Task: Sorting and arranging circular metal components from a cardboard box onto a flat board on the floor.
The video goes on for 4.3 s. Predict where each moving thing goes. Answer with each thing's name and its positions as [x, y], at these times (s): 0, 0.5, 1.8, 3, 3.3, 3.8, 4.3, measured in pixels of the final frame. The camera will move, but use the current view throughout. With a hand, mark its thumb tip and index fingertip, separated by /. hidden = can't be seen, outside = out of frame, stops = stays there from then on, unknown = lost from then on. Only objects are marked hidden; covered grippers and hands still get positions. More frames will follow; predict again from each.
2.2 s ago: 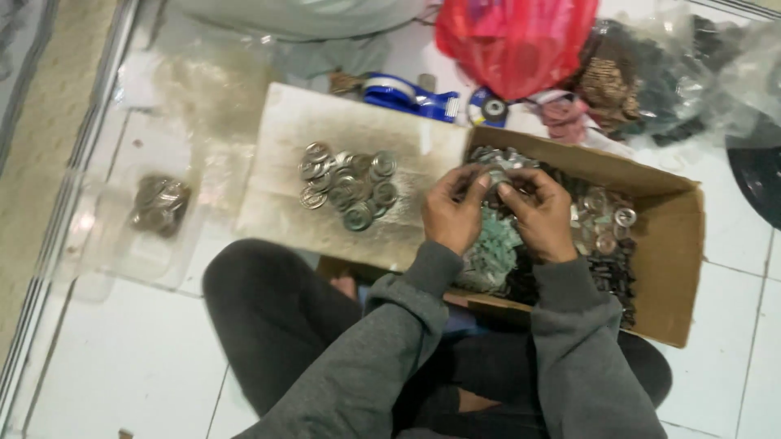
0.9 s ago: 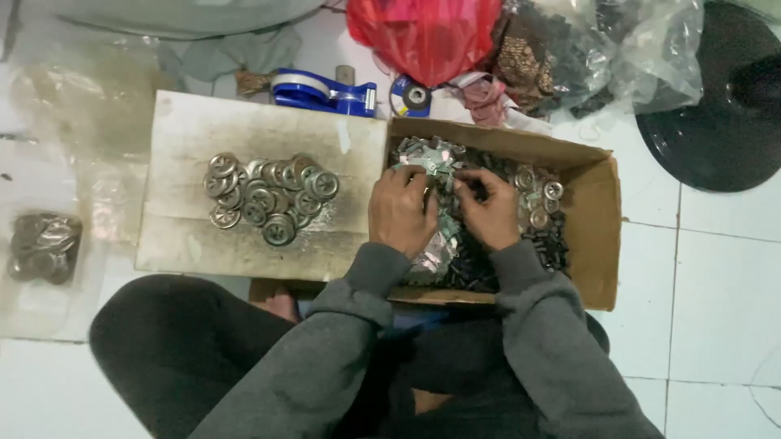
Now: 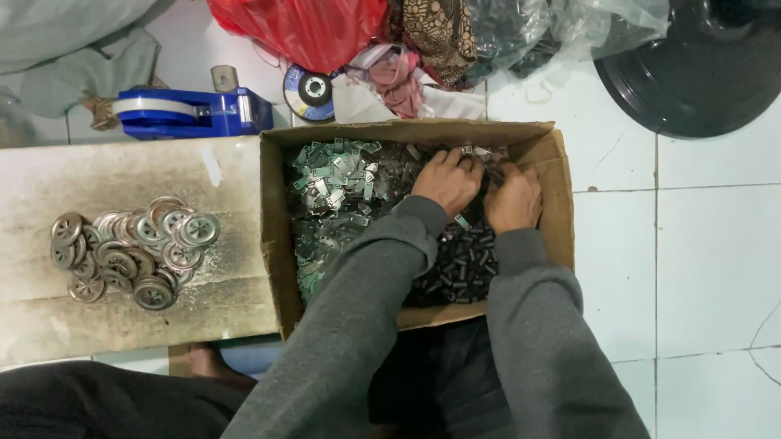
few round metal discs: hidden [459, 179] [452, 195] [168, 188] [149, 200] [93, 203] [107, 207]
stack of round metal discs: [498, 176] [514, 182] [532, 174] [258, 266] [259, 258] [234, 259] [234, 259]
left hand: [473, 173]/[474, 165] [452, 173]/[464, 176] [444, 188]/[443, 194] [142, 227]/[135, 214] [110, 245]/[112, 218] [136, 229]/[58, 195] [426, 222]/[417, 192]
right hand: [495, 182]/[501, 170] [530, 155]/[522, 166] [543, 162]/[533, 171] [205, 325]/[215, 261] [226, 319]/[221, 253] [276, 312]/[271, 287] [541, 191]/[549, 183]

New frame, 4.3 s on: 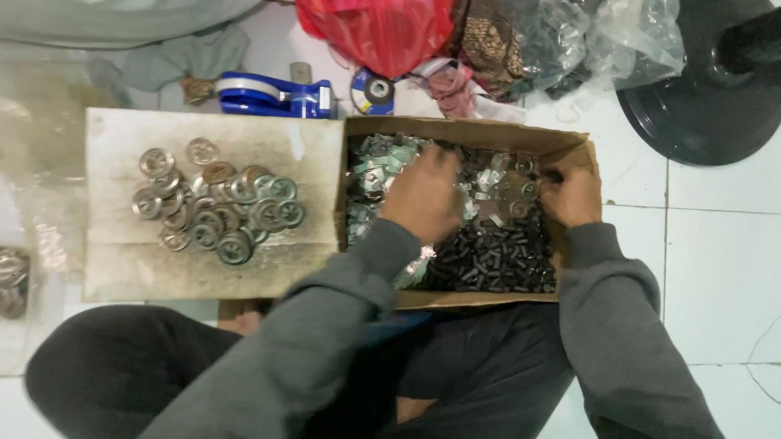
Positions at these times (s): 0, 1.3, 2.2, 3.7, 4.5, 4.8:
silver metal disc: hidden [485, 196] [484, 188] [482, 167] [429, 151] [425, 152]
rusty metal disc: hidden [515, 170] [496, 197] [501, 175] [449, 154] [446, 155]
left hand: [452, 188]/[447, 162] [488, 196]/[483, 195] [488, 187]/[479, 178] [494, 175]/[482, 157] [442, 156]/[425, 140] [440, 158]/[424, 142]
right hand: [542, 182]/[548, 176] [506, 172]/[527, 164] [500, 178]/[490, 176] [508, 178]/[507, 162] [461, 199]/[473, 176] [484, 174]/[493, 161]

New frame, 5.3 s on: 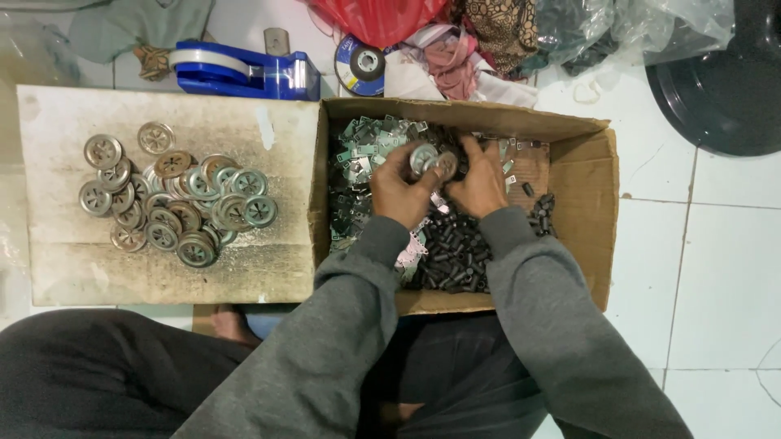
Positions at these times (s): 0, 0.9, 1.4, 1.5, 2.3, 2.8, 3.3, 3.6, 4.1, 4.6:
silver metal disc: [425, 160] [434, 177] [414, 171] [405, 161] [398, 163] [396, 147] [419, 208] [405, 190] [382, 174] [370, 174]
rusty metal disc: [444, 165] [446, 184] [423, 175] [420, 165] [414, 167] [416, 149] [434, 216] [421, 195] [401, 179] [390, 181]
pile of flat metal clips: [372, 149] [395, 146] [395, 142] [398, 142] [413, 139] [438, 168] [394, 159] [385, 147] [381, 136] [393, 146]
left hand: [439, 169]/[424, 142] [441, 186]/[437, 163] [424, 177]/[415, 158] [415, 168]/[403, 150] [406, 172]/[394, 153] [409, 155]/[396, 133] [421, 213]/[416, 191] [414, 199]/[404, 179] [394, 186]/[377, 167] [381, 185]/[359, 161]
right hand: [447, 183]/[461, 139] [455, 154]/[463, 131] [431, 146]/[428, 113] [460, 143]/[453, 115] [454, 155]/[458, 142] [472, 141]/[478, 134] [435, 137]/[453, 136] [405, 141]/[430, 127] [401, 125]/[423, 108] [434, 124]/[428, 107]

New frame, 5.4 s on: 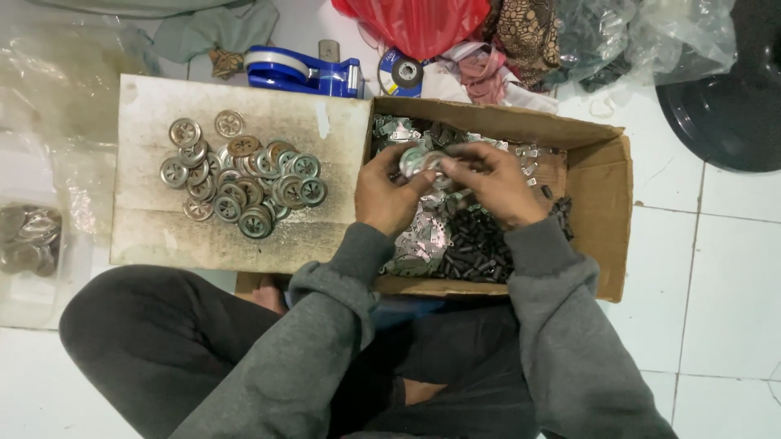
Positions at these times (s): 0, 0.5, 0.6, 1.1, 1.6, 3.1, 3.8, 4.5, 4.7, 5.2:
silver metal disc: [415, 161] [355, 168] [327, 168] [234, 175] [224, 180] hidden hidden hidden hidden hidden
rusty metal disc: [434, 165] [398, 181] [371, 185] [277, 190] [281, 189] hidden hidden hidden hidden hidden
small clear plastic bag: hidden hidden hidden hidden hidden [94, 213] [111, 217] [116, 228] [64, 252] [64, 277]
left hand: [429, 170]/[411, 142] [367, 176]/[350, 141] [343, 180]/[324, 143] [228, 185]/[227, 157] [216, 186]/[201, 153] [158, 177]/[138, 151] [96, 228]/[78, 223] [56, 204]/[42, 192] outside outside
right hand: [448, 160]/[453, 147] [398, 178]/[397, 150] [374, 183]/[374, 156] [280, 186]/[272, 164] [279, 192]/[270, 154] [227, 226]/[221, 182] [120, 225]/[89, 188] [114, 199]/[115, 203] [63, 234]/[53, 191] [72, 256]/[47, 210]

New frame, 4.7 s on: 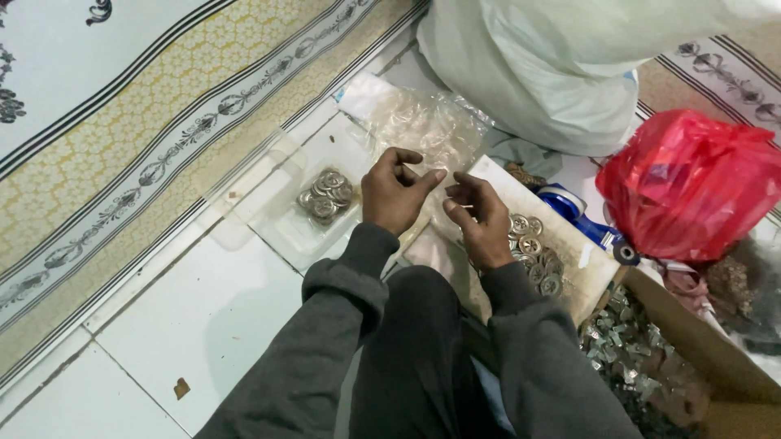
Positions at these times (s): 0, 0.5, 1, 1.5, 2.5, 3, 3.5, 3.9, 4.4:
small clear plastic bag: [433, 213] [472, 232] [467, 221] [468, 223] [470, 239] [474, 239] [480, 243] [514, 232] [512, 235]
handful of metal discs: [545, 271] [545, 271] [545, 271] [545, 271] [552, 270] [565, 274] [597, 277] [629, 271] [612, 275]
left hand: [441, 176]/[421, 164] [497, 214]/[440, 166] [456, 225]/[442, 210] [451, 200]/[462, 203] [526, 265]/[534, 252] [534, 268]/[540, 254] [545, 271]/[555, 253] [589, 269]/[606, 250] [577, 278]/[586, 258]
right hand: [448, 206]/[455, 182] [479, 224]/[489, 196] [486, 220]/[485, 223] [489, 230]/[493, 216] [554, 259]/[556, 250] [573, 257]/[566, 255] [641, 263]/[625, 272] [677, 263]/[662, 262] [657, 261]/[648, 260]

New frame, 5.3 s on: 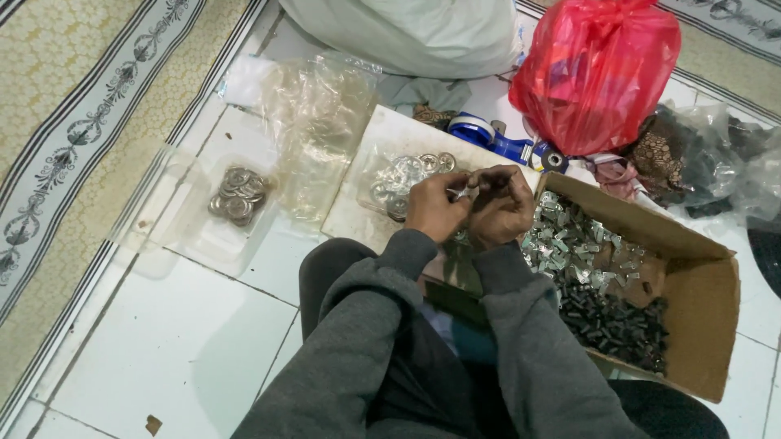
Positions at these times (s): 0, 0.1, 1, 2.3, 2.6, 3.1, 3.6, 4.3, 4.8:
small clear plastic bag: [397, 183] [397, 182] [444, 168] [371, 167] [371, 178] [376, 192] [371, 201] [379, 204] [381, 203]
handful of tarnished metal discs: hidden hidden [464, 206] [464, 206] [464, 206] [464, 206] [443, 196] [467, 193] [479, 200]
left hand: [462, 199]/[465, 179] [462, 199]/[463, 180] [420, 139]/[412, 135] [344, 133]/[362, 127] [371, 145]/[371, 127] [361, 137]/[377, 108] [373, 150]/[390, 121] [372, 153]/[389, 121] [380, 154]/[397, 123]
right hand: [518, 181]/[489, 172] [517, 179]/[498, 168] [474, 148]/[476, 142] [400, 127]/[387, 121] [393, 146]/[404, 145] [446, 129]/[445, 114] [401, 233]/[422, 180] [465, 167]/[464, 166] [503, 161]/[487, 184]

